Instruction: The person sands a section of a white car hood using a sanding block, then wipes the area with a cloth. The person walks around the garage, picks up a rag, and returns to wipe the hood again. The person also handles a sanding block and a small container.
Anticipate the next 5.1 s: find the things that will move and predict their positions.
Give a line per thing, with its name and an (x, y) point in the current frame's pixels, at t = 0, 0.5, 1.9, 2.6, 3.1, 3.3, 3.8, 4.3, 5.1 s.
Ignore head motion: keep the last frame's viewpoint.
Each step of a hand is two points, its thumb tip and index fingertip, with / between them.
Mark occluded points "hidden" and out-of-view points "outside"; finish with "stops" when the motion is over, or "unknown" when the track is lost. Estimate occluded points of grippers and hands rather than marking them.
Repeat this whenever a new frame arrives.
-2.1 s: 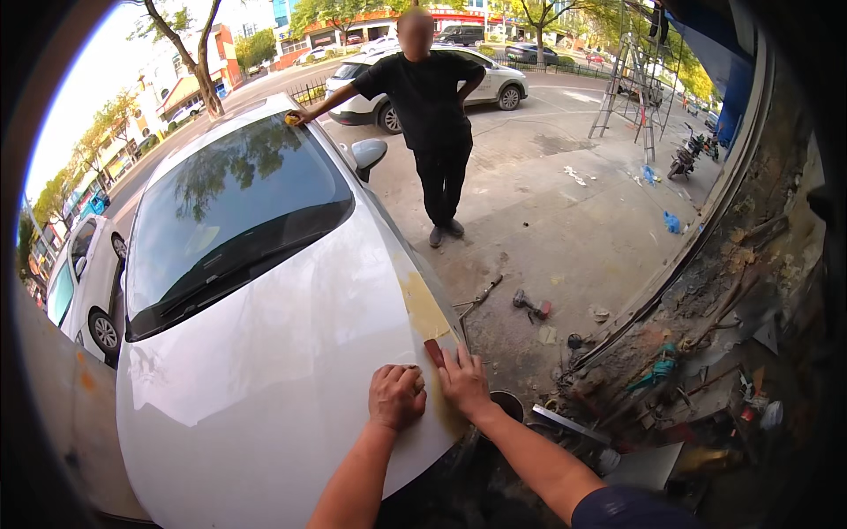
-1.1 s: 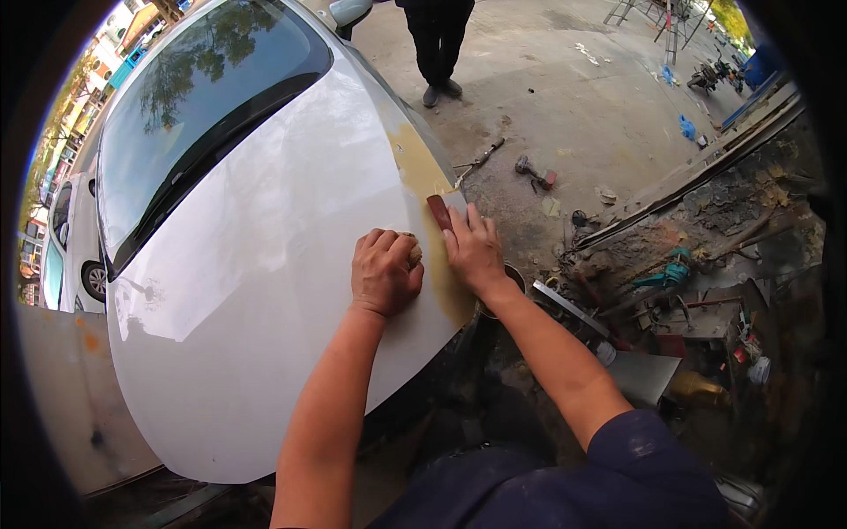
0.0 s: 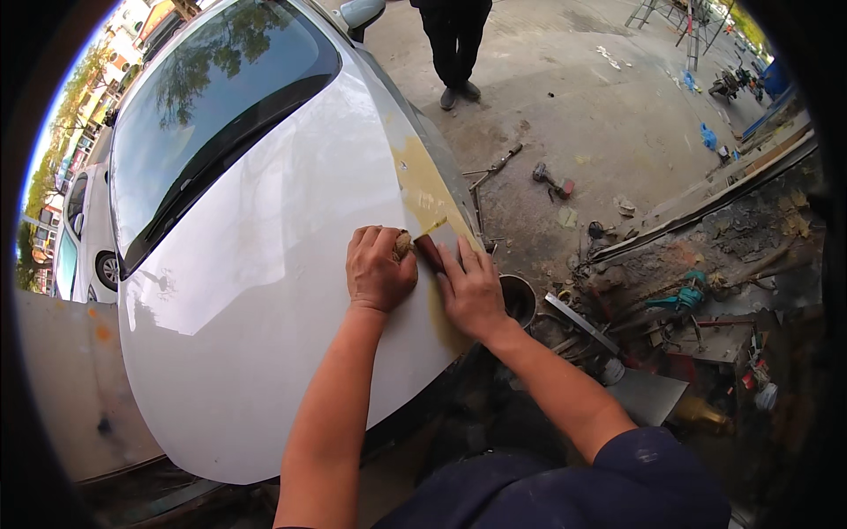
red-brown sanding block with sandpaper: (438, 249) (428, 221) (421, 174) (411, 144) (408, 137) (424, 199) (415, 173) (410, 156) (417, 192)
tan cloth rag: (398, 246) (396, 244) (397, 226) (395, 225) (395, 224) (396, 224) (397, 225) (395, 215) (383, 205)
left hand: (406, 251)/(402, 237) (401, 249)/(396, 235) (400, 231)/(395, 221) (398, 230)/(393, 219) (400, 231)/(394, 220) (401, 231)/(396, 220) (400, 230)/(396, 219) (399, 220)/(393, 211) (386, 203)/(377, 196)
right hand: (441, 273)/(441, 241) (435, 246)/(434, 215) (425, 194)/(427, 171) (414, 160)/(419, 143) (412, 153)/(415, 136) (430, 222)/(429, 193) (418, 195)/(421, 170) (415, 176)/(418, 155) (422, 216)/(422, 188)

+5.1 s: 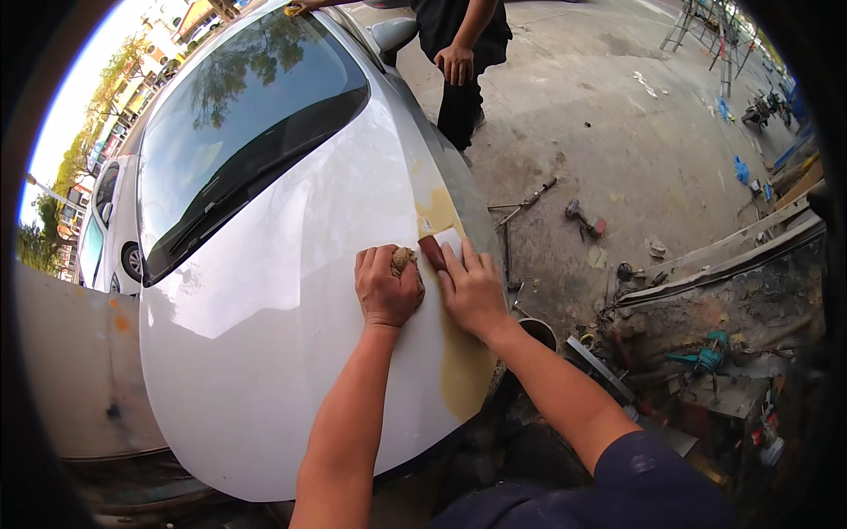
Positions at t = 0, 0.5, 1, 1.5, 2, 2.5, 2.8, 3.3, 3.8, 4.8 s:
red-brown sanding block with sandpaper: (441, 249) (454, 313) (466, 357) (465, 331) (474, 287) (480, 275) (459, 339) (459, 328) (456, 331) (466, 339)
tan cloth rag: (404, 263) (407, 262) (411, 335) (405, 348) (405, 345) (409, 343) stops
left hand: (406, 261)/(398, 252) (407, 260)/(402, 248) (413, 343)/(415, 326) (407, 354)/(408, 341) (407, 351)/(408, 337) (412, 351)/(411, 338) stops
right hand: (444, 275)/(446, 245) (454, 336)/(457, 306) (465, 381)/(467, 353) (462, 357)/(467, 330) (469, 312)/(481, 284) (473, 298)/(486, 272) (459, 362)/(465, 334) (457, 347)/(464, 319) (456, 353)/(461, 325) (465, 361)/(470, 334)

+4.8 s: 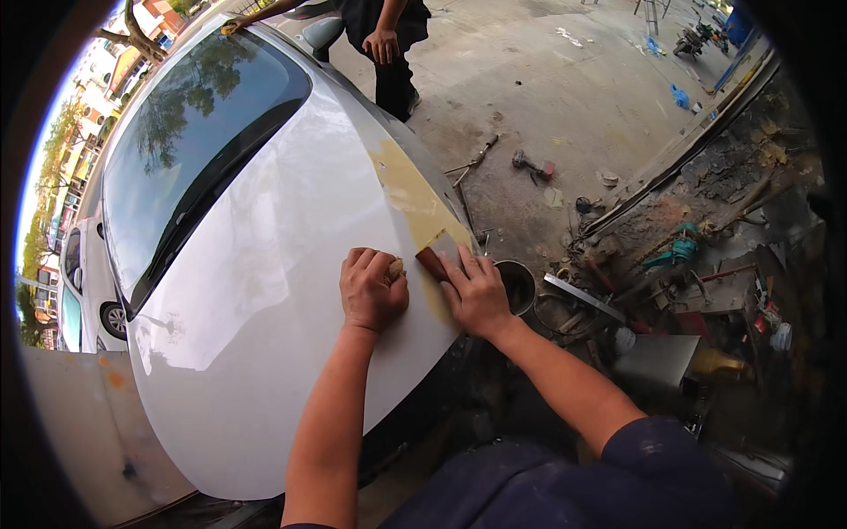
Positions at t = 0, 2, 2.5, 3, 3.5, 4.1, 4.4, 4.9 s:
red-brown sanding block with sandpaper: (439, 258) (457, 288) (454, 275) (453, 256) (469, 230) (434, 283) (444, 219) (424, 266)
tan cloth rag: (394, 270) (399, 264) (407, 313) (409, 312) (399, 296) (393, 277) (391, 267) (389, 265)
left hand: (396, 275)/(393, 265) (403, 268)/(397, 261) (415, 320)/(404, 312) (411, 311)/(405, 309) (403, 303)/(387, 280) (395, 283)/(389, 274) (395, 274)/(389, 267) (392, 270)/(387, 258)
right hand: (445, 281)/(442, 251) (453, 313)/(455, 283) (453, 301)/(456, 273) (449, 286)/(455, 258) (455, 277)/(463, 248) (437, 295)/(436, 264) (442, 260)/(444, 231) (434, 280)/(429, 250)

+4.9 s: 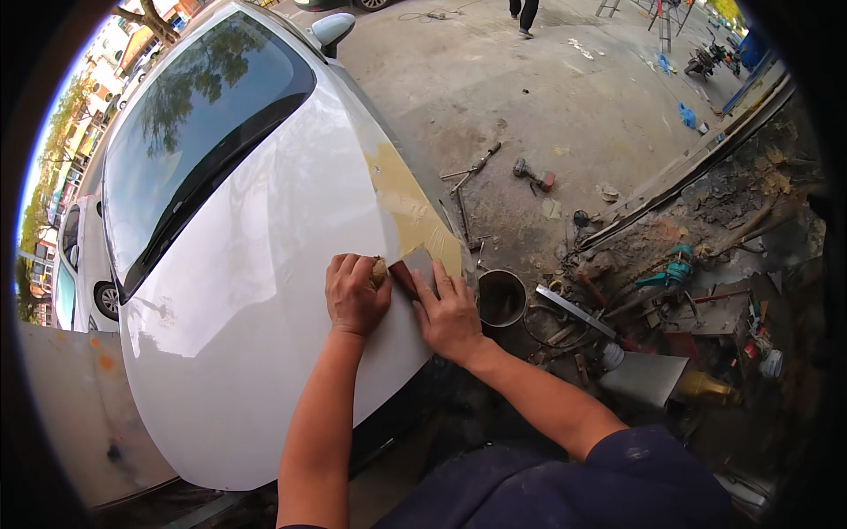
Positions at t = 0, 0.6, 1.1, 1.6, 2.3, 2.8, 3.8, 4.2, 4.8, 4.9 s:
red-brown sanding block with sandpaper: (414, 272) (441, 296) (516, 325) (492, 312) stops
tan cloth rag: (377, 271) (368, 270) (351, 271) (401, 191) (478, 333) (557, 307) (571, 261) (542, 261) (527, 269) (525, 274)
left hand: (380, 276)/(376, 264) (372, 271)/(366, 260) (358, 275)/(348, 258) (402, 203)/(394, 190) (477, 346)/(484, 321) (555, 316)/(549, 273) (557, 258)/(585, 238) (534, 255)/(532, 251) (499, 296)/(495, 274) (487, 295)/(489, 276)
right hand: (422, 289)/(419, 258) (458, 316)/(456, 285) (518, 298)/(517, 297) (546, 315)/(545, 317) (563, 323)/(559, 320) (550, 309)/(537, 277) (557, 285)/(555, 266) (531, 278)/(522, 259) (541, 264)/(524, 248) (543, 264)/(522, 253)

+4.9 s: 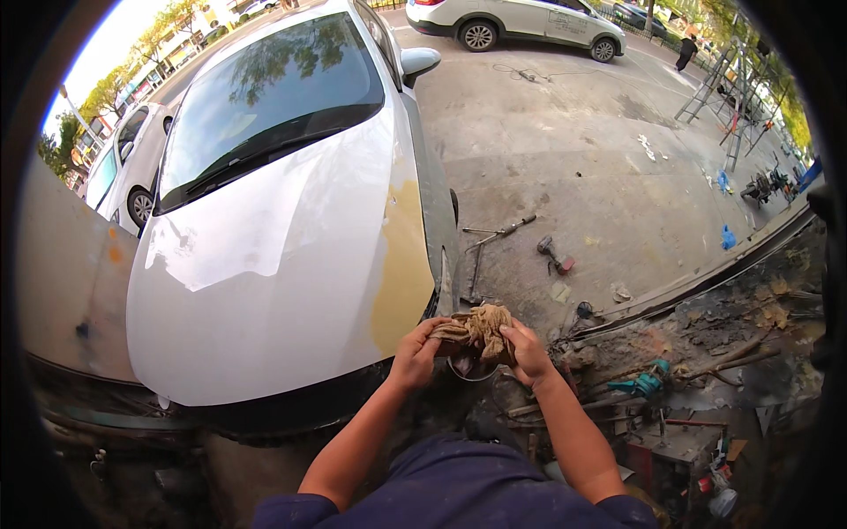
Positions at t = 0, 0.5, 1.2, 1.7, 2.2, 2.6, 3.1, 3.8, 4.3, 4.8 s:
tan cloth rag: (482, 331) (413, 313) (411, 374) (343, 336) (339, 322) (374, 245) (395, 154) (412, 203) (412, 301) (361, 387)
left hand: (438, 334)/(449, 320) (320, 306)/(334, 288) (366, 365)/(358, 338) (297, 343)/(265, 315) (309, 337)/(288, 308) (379, 267)/(369, 236) (404, 161)/(392, 145) (417, 220)/(413, 198) (416, 338)/(420, 299) (344, 417)/(343, 385)
right hand: (502, 328)/(490, 313) (485, 318)/(470, 304) (456, 376)/(451, 376) (397, 327)/(404, 303) (354, 348)/(349, 323) (377, 258)/(374, 240) (398, 164)/(394, 149) (410, 218)/(414, 202) (420, 317)/(428, 296) (372, 392)/(373, 371)

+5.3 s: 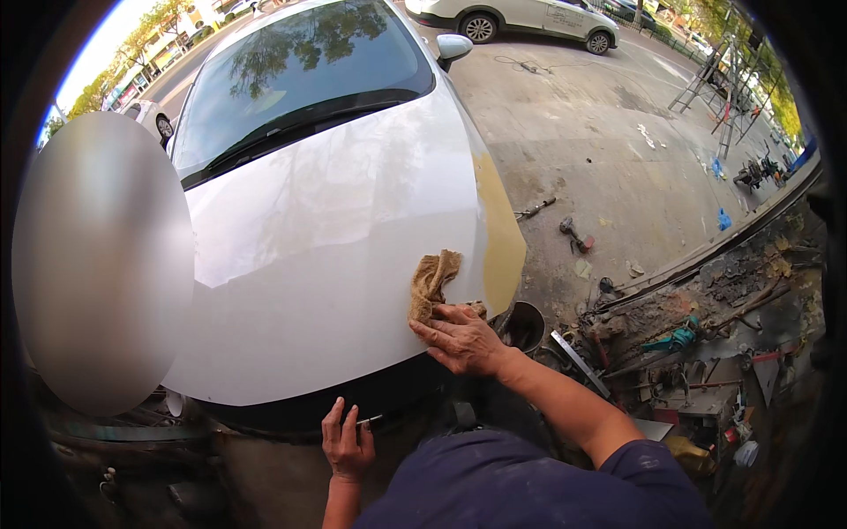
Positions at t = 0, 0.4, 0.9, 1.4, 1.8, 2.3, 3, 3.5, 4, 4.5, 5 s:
tan cloth rag: (434, 286) (417, 204) (449, 121) (496, 190) (508, 292) (501, 392) hidden hidden hidden hidden hidden
left hand: (363, 422)/(355, 407) (375, 433)/(370, 424) (425, 514)/(416, 517) (394, 492)/(389, 492) (356, 456)/(353, 453) (368, 480)/(367, 479) (403, 455)/(398, 452) (498, 378)/(494, 369) (550, 302)/(544, 294) (536, 280)/(525, 282) (584, 179)/(572, 183)
right hand: (431, 346)/(414, 315) (402, 239)/(387, 221) (435, 118)/(435, 109) (488, 203)/(489, 188) (483, 313)/(489, 289) (506, 371)/(505, 366) (545, 444)/(544, 447) (576, 438)/(572, 441) (629, 380)/(624, 384) (618, 293)/(617, 300) (646, 219)/(643, 225)

